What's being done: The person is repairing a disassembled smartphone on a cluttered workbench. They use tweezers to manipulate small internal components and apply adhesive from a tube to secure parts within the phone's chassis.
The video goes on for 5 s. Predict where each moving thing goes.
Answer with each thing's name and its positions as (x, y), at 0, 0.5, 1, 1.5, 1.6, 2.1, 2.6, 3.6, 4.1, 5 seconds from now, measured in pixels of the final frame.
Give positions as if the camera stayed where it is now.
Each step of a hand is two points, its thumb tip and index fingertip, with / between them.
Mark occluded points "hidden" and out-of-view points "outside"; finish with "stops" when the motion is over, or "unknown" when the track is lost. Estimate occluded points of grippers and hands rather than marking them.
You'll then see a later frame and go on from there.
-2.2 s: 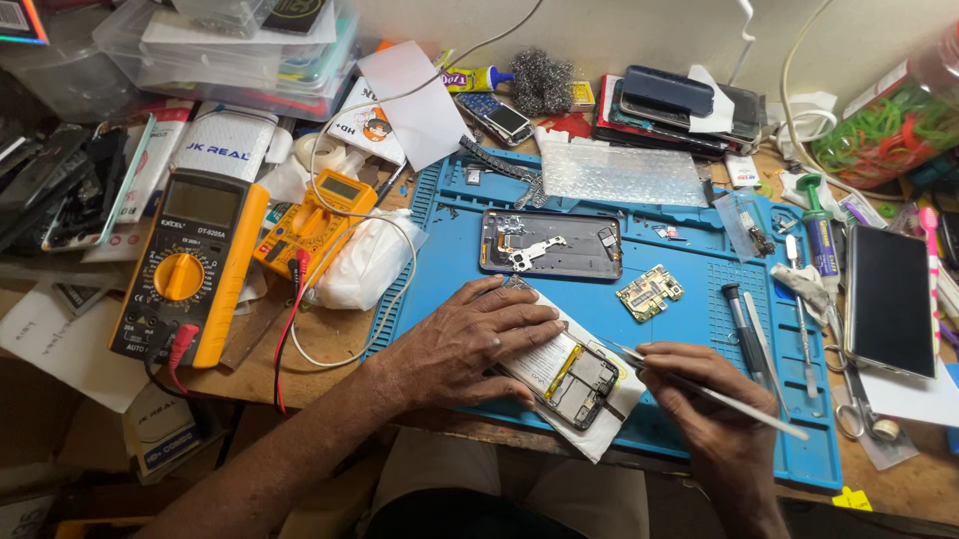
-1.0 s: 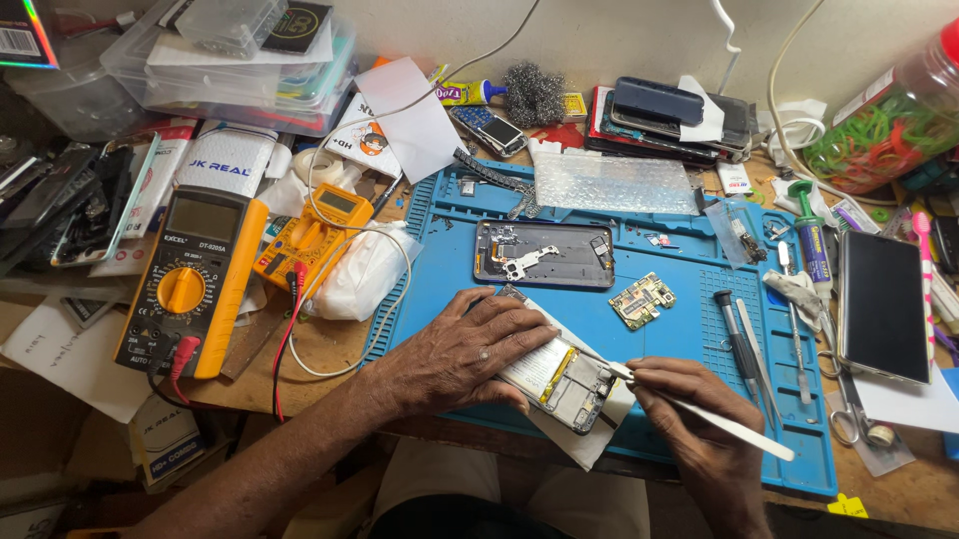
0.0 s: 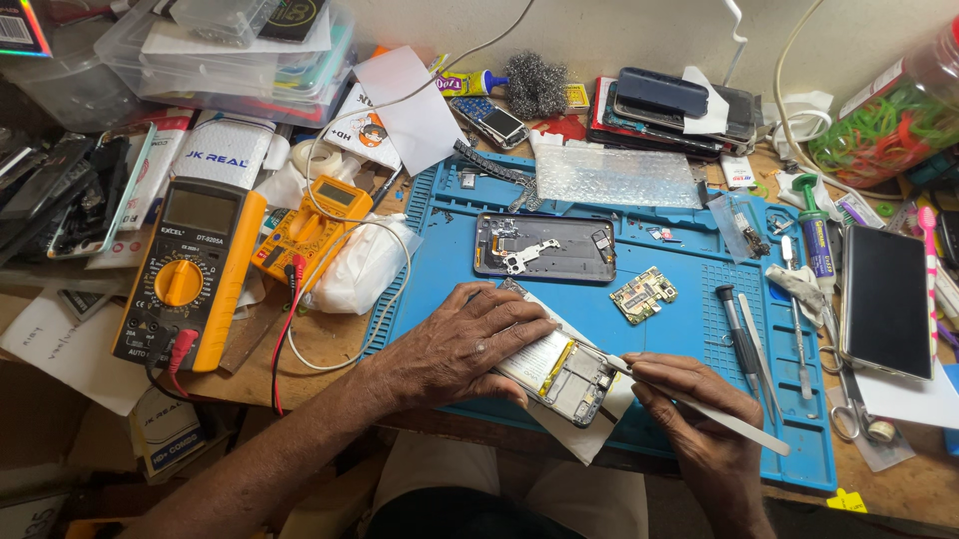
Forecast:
phone chassis with white battery: (553, 365) (554, 370) (554, 372) (555, 372) (553, 372) (556, 373) (555, 375) (539, 380) (544, 377) (546, 382)
long silver tweezers: (700, 407) (693, 382) (692, 373) (692, 373) (695, 382) (699, 387) (686, 372) (577, 367) (607, 335) (726, 397)
left hand: (522, 407)/(548, 323) (520, 416)/(551, 326) (521, 417)/(551, 327) (521, 421)/(551, 329) (521, 420)/(551, 328) (522, 420)/(552, 328) (520, 423)/(554, 329) (518, 424)/(543, 333) (517, 426)/(543, 335) (518, 423)/(549, 348)
right hand: (641, 392)/(636, 369) (653, 375)/(643, 356) (663, 372)/(651, 351) (665, 369)/(651, 350) (658, 376)/(646, 360) (657, 381)/(647, 364) (668, 371)/(654, 354) (581, 379)/(576, 349) (587, 343)/(587, 345) (665, 388)/(671, 371)

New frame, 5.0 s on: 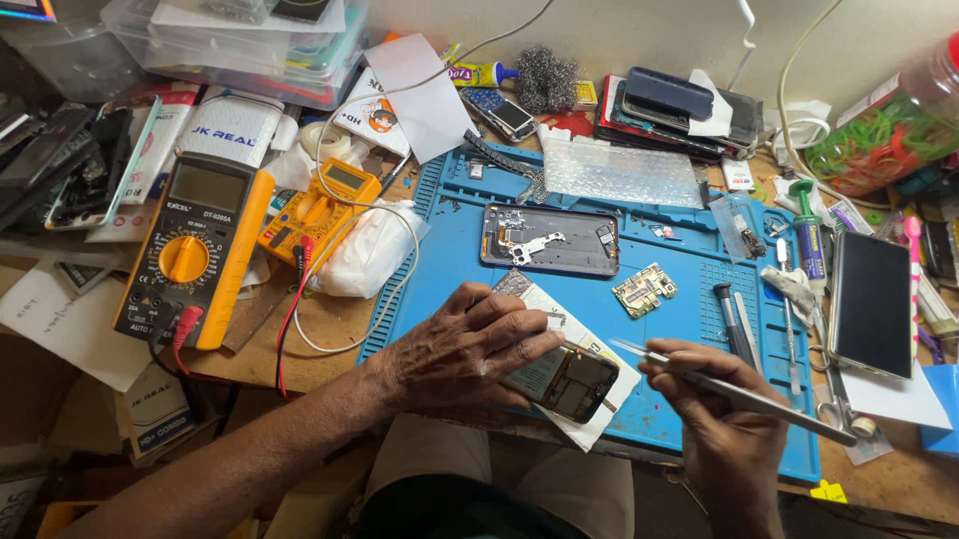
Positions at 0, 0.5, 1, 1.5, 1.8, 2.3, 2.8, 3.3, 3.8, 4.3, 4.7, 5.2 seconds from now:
phone chassis with white battery: (554, 371) (557, 375) (553, 371) (562, 351) (565, 347) (546, 299) (593, 345) (578, 357) (572, 353) stops
long silver tweezers: (728, 391) (732, 388) (722, 388) (734, 417) (716, 407) (617, 433) (689, 423) (768, 405) (728, 419) (719, 412) (722, 402) (702, 399)
left hand: (524, 411)/(559, 338) (522, 400)/(560, 342) (525, 389)/(546, 327) (539, 352)/(549, 322) (546, 353)/(549, 323) (538, 313)/(528, 281) (537, 342)/(497, 266) (549, 357)/(539, 335) (550, 359)/(543, 327) (548, 360)/(543, 328) (546, 359)/(542, 327) (531, 357)/(545, 327)
right hand: (670, 381)/(675, 364) (649, 381)/(653, 357) (647, 376)/(655, 354) (654, 387)/(664, 364) (636, 374)/(647, 352) (577, 397)/(606, 344) (630, 382)/(633, 350) (823, 408)/(736, 358) (639, 395)/(627, 366) (629, 392)/(617, 362) (632, 389)/(619, 360) (634, 383)/(624, 365)

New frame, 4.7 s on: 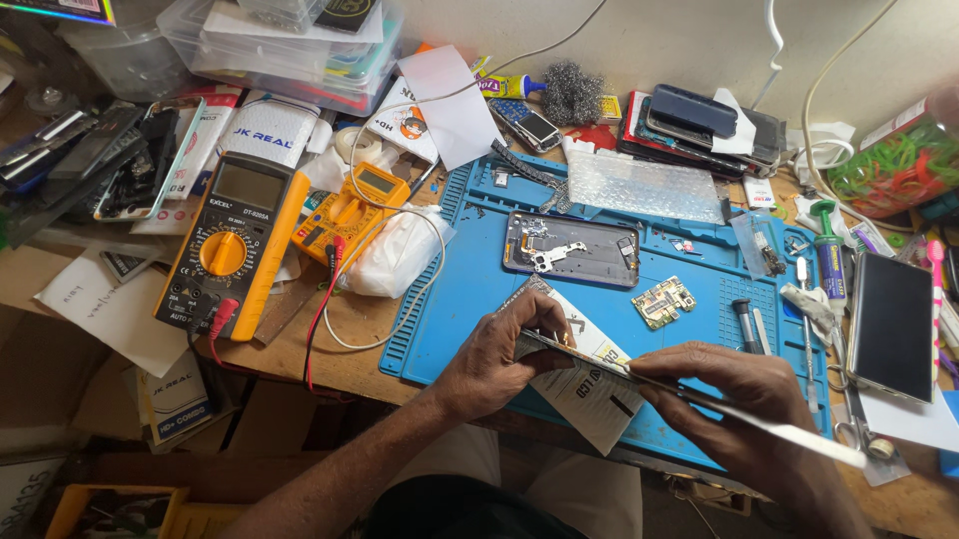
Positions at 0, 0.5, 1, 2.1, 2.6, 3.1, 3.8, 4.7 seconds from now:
long silver tweezers: (742, 416) (720, 413) (725, 407) (726, 412) (719, 406) (738, 426) (735, 424) (704, 438)
left hand: (564, 366)/(562, 334) (549, 363)/(564, 334) (557, 363)/(563, 332) (547, 365)/(562, 332) (547, 365)/(565, 332) (545, 367)/(562, 335) (550, 366)/(562, 333) (540, 368)/(563, 331)
right hand: (650, 400)/(638, 370) (650, 395)/(641, 376) (650, 391)/(640, 372) (630, 391)/(628, 363) (624, 386)/(627, 362) (638, 396)/(630, 369) (632, 394)/(626, 368) (618, 398)/(622, 382)

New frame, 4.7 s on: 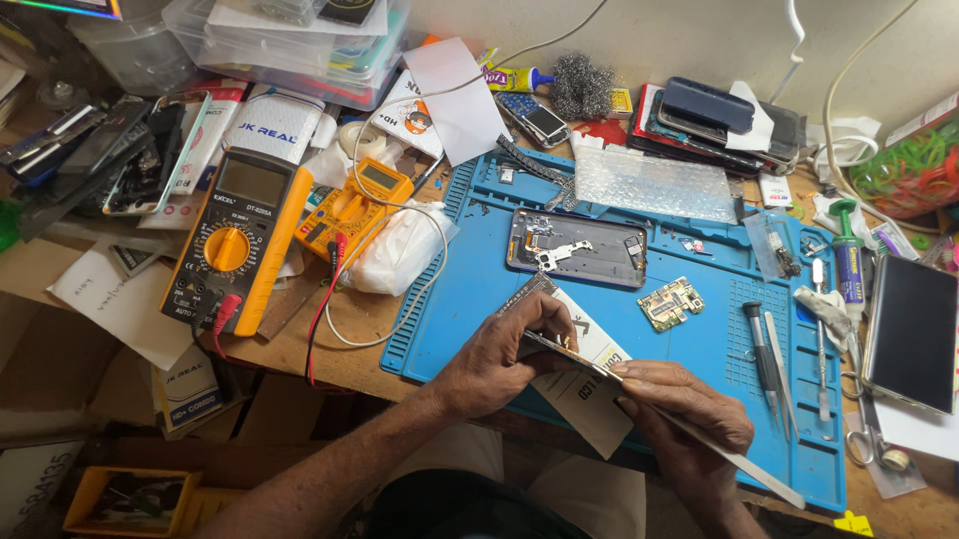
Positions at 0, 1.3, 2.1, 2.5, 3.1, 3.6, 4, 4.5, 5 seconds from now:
phone chassis with white battery: (590, 365) (585, 363) (585, 361) (592, 365) (590, 366) (602, 380) (582, 382) (596, 388) (684, 383)
long silver tweezers: (712, 445) (705, 427) (714, 420) (677, 448) (664, 451) (768, 419) (679, 468) (696, 487) (797, 505)
left hand: (544, 368)/(568, 332) (545, 368)/(566, 333) (560, 368)/(566, 334) (549, 368)/(567, 332) (564, 370)/(568, 334) (560, 377)/(564, 335) (520, 375)/(563, 323) (521, 374)/(546, 287) (532, 359)/(531, 285)
right hand: (624, 401)/(627, 385) (618, 391)/(618, 371) (620, 388)/(620, 364) (616, 382)/(625, 365) (600, 371)/(616, 364) (719, 373)/(734, 369) (615, 470)/(650, 414) (658, 441)/(668, 414) (744, 465)/(765, 429)

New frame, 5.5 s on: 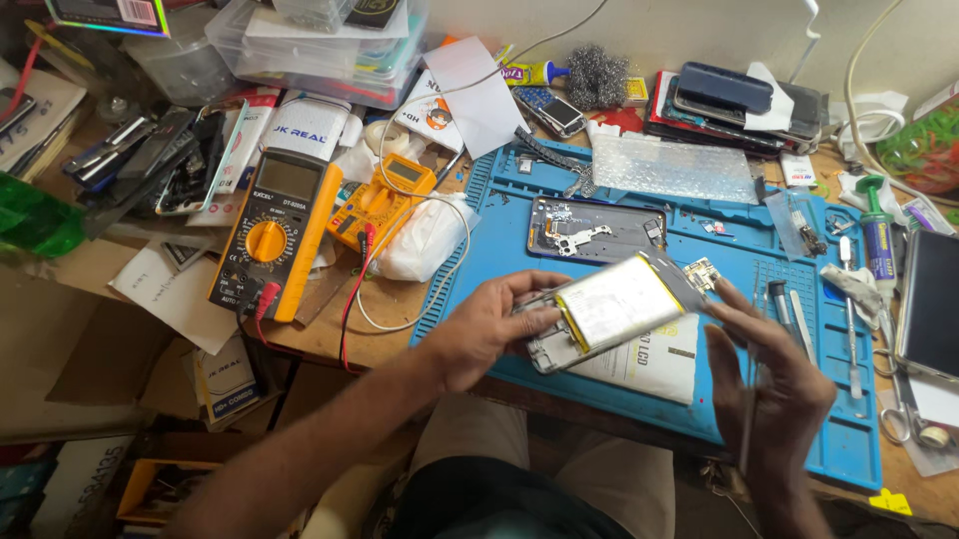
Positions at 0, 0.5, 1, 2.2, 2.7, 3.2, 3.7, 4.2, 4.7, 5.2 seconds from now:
phone chassis with white battery: (611, 310) (579, 313) (595, 337) (593, 342) (594, 343) (599, 339) (601, 341) (599, 341) (597, 339) (606, 333)
long silver tweezers: (751, 389) (703, 409) (753, 381) (717, 417) (714, 422) (818, 408) (743, 374) (739, 372) (733, 364) (799, 359)
left hand: (559, 313)/(576, 286) (603, 389)/(551, 293) (565, 373)/(593, 295) (562, 367)/(599, 313) (563, 365)/(598, 315) (567, 366)/(601, 309) (569, 363)/(604, 310) (567, 361)/(604, 311) (565, 359)/(605, 310) (571, 357)/(613, 304)
right hand: (707, 329)/(720, 306) (633, 376)/(645, 324) (700, 339)/(683, 305) (654, 391)/(652, 354) (656, 391)/(653, 356) (771, 390)/(761, 364) (668, 361)/(666, 335) (668, 364)/(665, 339) (665, 359)/(654, 334) (770, 347)/(776, 331)

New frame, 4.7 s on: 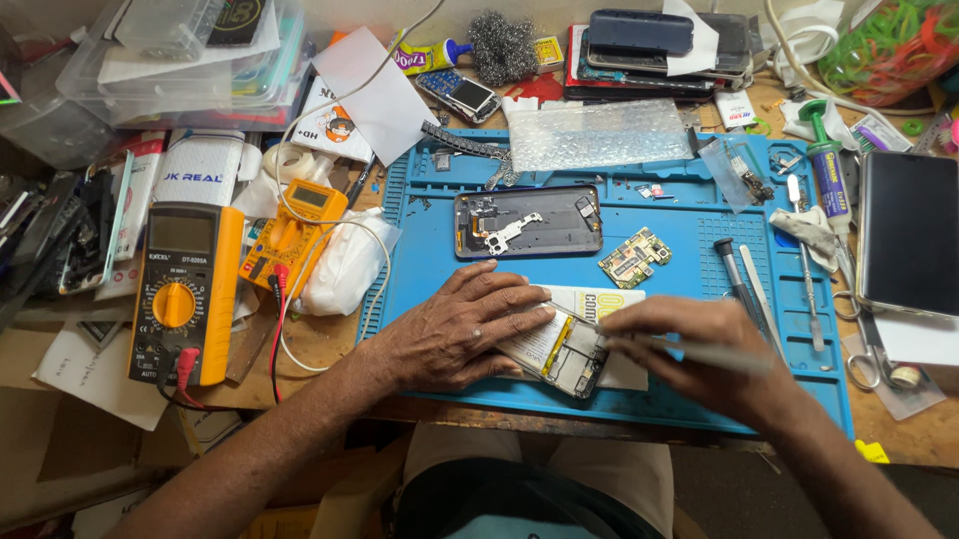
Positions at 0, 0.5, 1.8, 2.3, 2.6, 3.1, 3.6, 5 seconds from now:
long silver tweezers: (692, 349) (768, 329) (719, 309) stops
crumpled white cloth: (806, 232) (806, 232) (806, 232) (894, 224) (895, 248) hidden hidden (832, 257)
small clear bag of parts: (737, 171) (737, 171) (737, 171) (737, 171) (737, 171) (776, 159) (747, 198) (753, 203)
left hand: (517, 371)/(551, 312) (523, 368)/(557, 305) (534, 375)/(558, 307) (530, 367)/(556, 300) (532, 372)/(556, 300) (535, 366)/(554, 294) (530, 365)/(552, 294) (426, 225)/(401, 153)
right hand: (623, 353)/(608, 327) (734, 320)/(741, 298) outside (908, 217)/(908, 203) (930, 227)/(933, 205) (789, 175)/(793, 162) (755, 215)/(767, 194) (596, 265)/(583, 165)

